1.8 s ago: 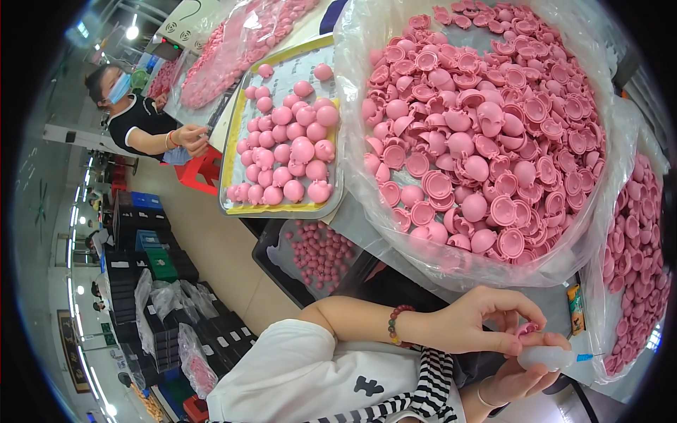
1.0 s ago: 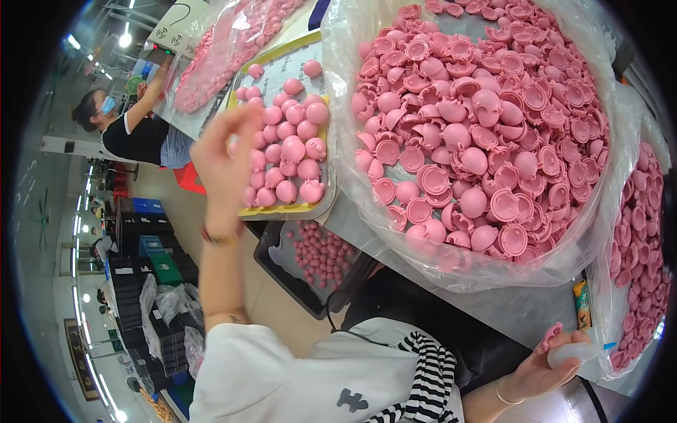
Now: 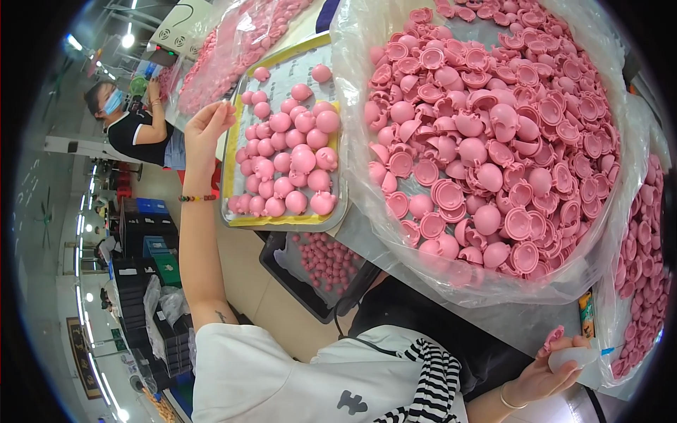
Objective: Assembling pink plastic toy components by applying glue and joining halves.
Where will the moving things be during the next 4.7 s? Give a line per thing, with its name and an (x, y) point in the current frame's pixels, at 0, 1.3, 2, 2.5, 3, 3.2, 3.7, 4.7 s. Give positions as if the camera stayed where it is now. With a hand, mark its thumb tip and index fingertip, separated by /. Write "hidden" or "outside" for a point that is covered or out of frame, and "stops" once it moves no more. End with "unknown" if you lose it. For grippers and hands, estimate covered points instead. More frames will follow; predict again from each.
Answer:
glue bottle with blue nozzle: (575, 357) (568, 356) (571, 375) (553, 404) (553, 403) (554, 400) (555, 398) (568, 304)
pink plastic half shell: (552, 339) (546, 338) (523, 350) (522, 345) (522, 347) (520, 347) (518, 345) (521, 357)
left hand: (221, 107)/(228, 104) (189, 130)/(192, 121) (502, 365)/(539, 333) (502, 357)/(535, 324) (500, 361)/(533, 331) (499, 360)/(532, 330) (500, 362)/(528, 333) (500, 367)/(534, 340)
right hand: (577, 366)/(579, 334) (569, 362)/(572, 332) (578, 393)/(580, 353) outside/(557, 386) outside/(558, 383) outside/(553, 376) outside/(556, 374) (568, 346)/(581, 341)

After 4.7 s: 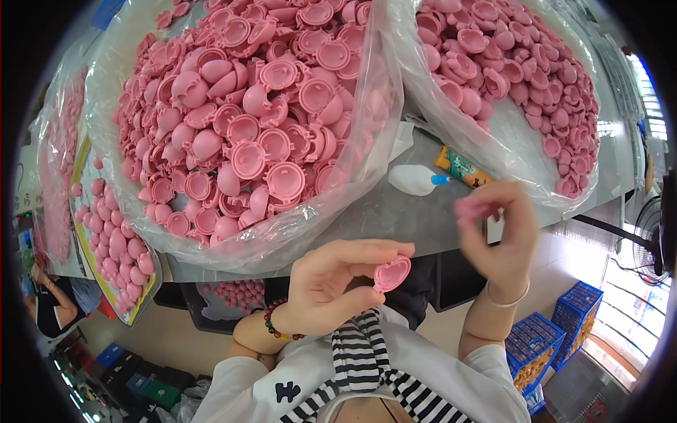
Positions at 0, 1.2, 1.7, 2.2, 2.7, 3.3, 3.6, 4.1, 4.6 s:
glue bottle with blue nozzle: (415, 180) (415, 180) (415, 180) (415, 180) (415, 180) (415, 180) (415, 180) (411, 181) (489, 227)
pink plastic half shell: (391, 274) (398, 278) (399, 269) (408, 272) (406, 264) (411, 270) (400, 258) (339, 297) hidden
pink plastic dome half: (472, 209) (417, 278) (412, 267) (421, 270) (410, 273) (413, 276) (402, 265) (340, 303) hidden
left hand: (377, 297)/(389, 249) (392, 305)/(394, 252) (395, 287)/(399, 244) (401, 292)/(406, 248) (409, 302)/(411, 240) (411, 286)/(418, 248) (411, 303)/(411, 241) (319, 337)/(362, 280) (94, 234)/(82, 223)
right hand: (469, 214)/(477, 201) (411, 278)/(423, 260) (401, 274)/(416, 254) (407, 274)/(426, 256) (402, 278)/(420, 275) (407, 276)/(424, 275) (413, 298)/(417, 302) (395, 198)/(407, 172) (494, 245)/(476, 195)

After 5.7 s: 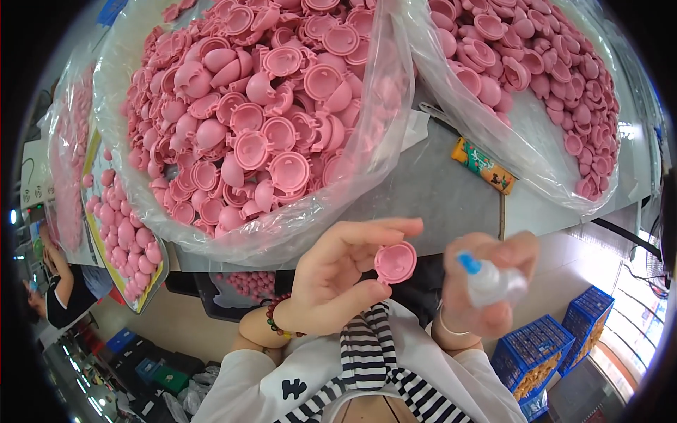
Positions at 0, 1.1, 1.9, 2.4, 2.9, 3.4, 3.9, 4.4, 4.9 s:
glue bottle with blue nozzle: (491, 283) (491, 319) (443, 160) stops
pink plastic half shell: (395, 262) (398, 267) (395, 298) (401, 285) (406, 274) (398, 275) (410, 256) (397, 246) (403, 253)
pink plastic dome half: hidden hidden hidden (566, 141) (519, 213) (453, 209) (444, 225) (425, 214) (456, 212)
left hand: (386, 291)/(396, 234) (387, 295)/(390, 241) (361, 318)/(396, 263) (393, 327)/(400, 251) (382, 287)/(405, 229) (380, 312)/(395, 237) (404, 295)/(401, 235) (389, 282)/(385, 213) (392, 289)/(394, 221)
right hand: (497, 311)/(506, 224) (482, 389)/(480, 275) (441, 181)/(466, 152) (570, 159)/(576, 146) (522, 212)/(521, 206) (472, 234)/(457, 207) (448, 239)/(448, 226) (432, 231)/(437, 218) (464, 232)/(474, 199)

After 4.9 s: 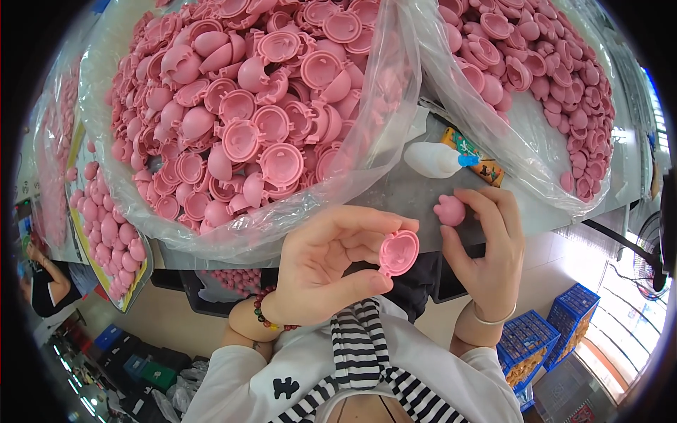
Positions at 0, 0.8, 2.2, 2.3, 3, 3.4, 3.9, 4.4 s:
glue bottle with blue nozzle: (435, 160) (435, 160) (491, 209) (489, 213) (488, 284) (481, 278) (482, 344) (486, 334)
pink plastic half shell: (399, 253) (410, 268) (146, 258) (115, 234) hidden hidden hidden hidden
pink plastic dome half: (450, 210) (413, 277) (149, 262) (117, 237) hidden hidden hidden hidden
pink plastic half shell: hidden hidden hidden hidden (211, 267) (370, 267) (390, 268) (393, 269)
left hand: (387, 290)/(390, 220) (414, 314)/(420, 246) (170, 317)/(162, 285) (127, 265)/(113, 239) (246, 299)/(201, 251) (385, 300)/(369, 241) (375, 296)/(379, 236) (376, 299)/(385, 240)
right hand: (457, 230)/(469, 198) (414, 282)/(430, 279) (471, 218)/(487, 183) (471, 221)/(487, 187) (463, 325)/(474, 250) (475, 324)/(465, 248) (457, 406)/(471, 306) (457, 392)/(469, 295)

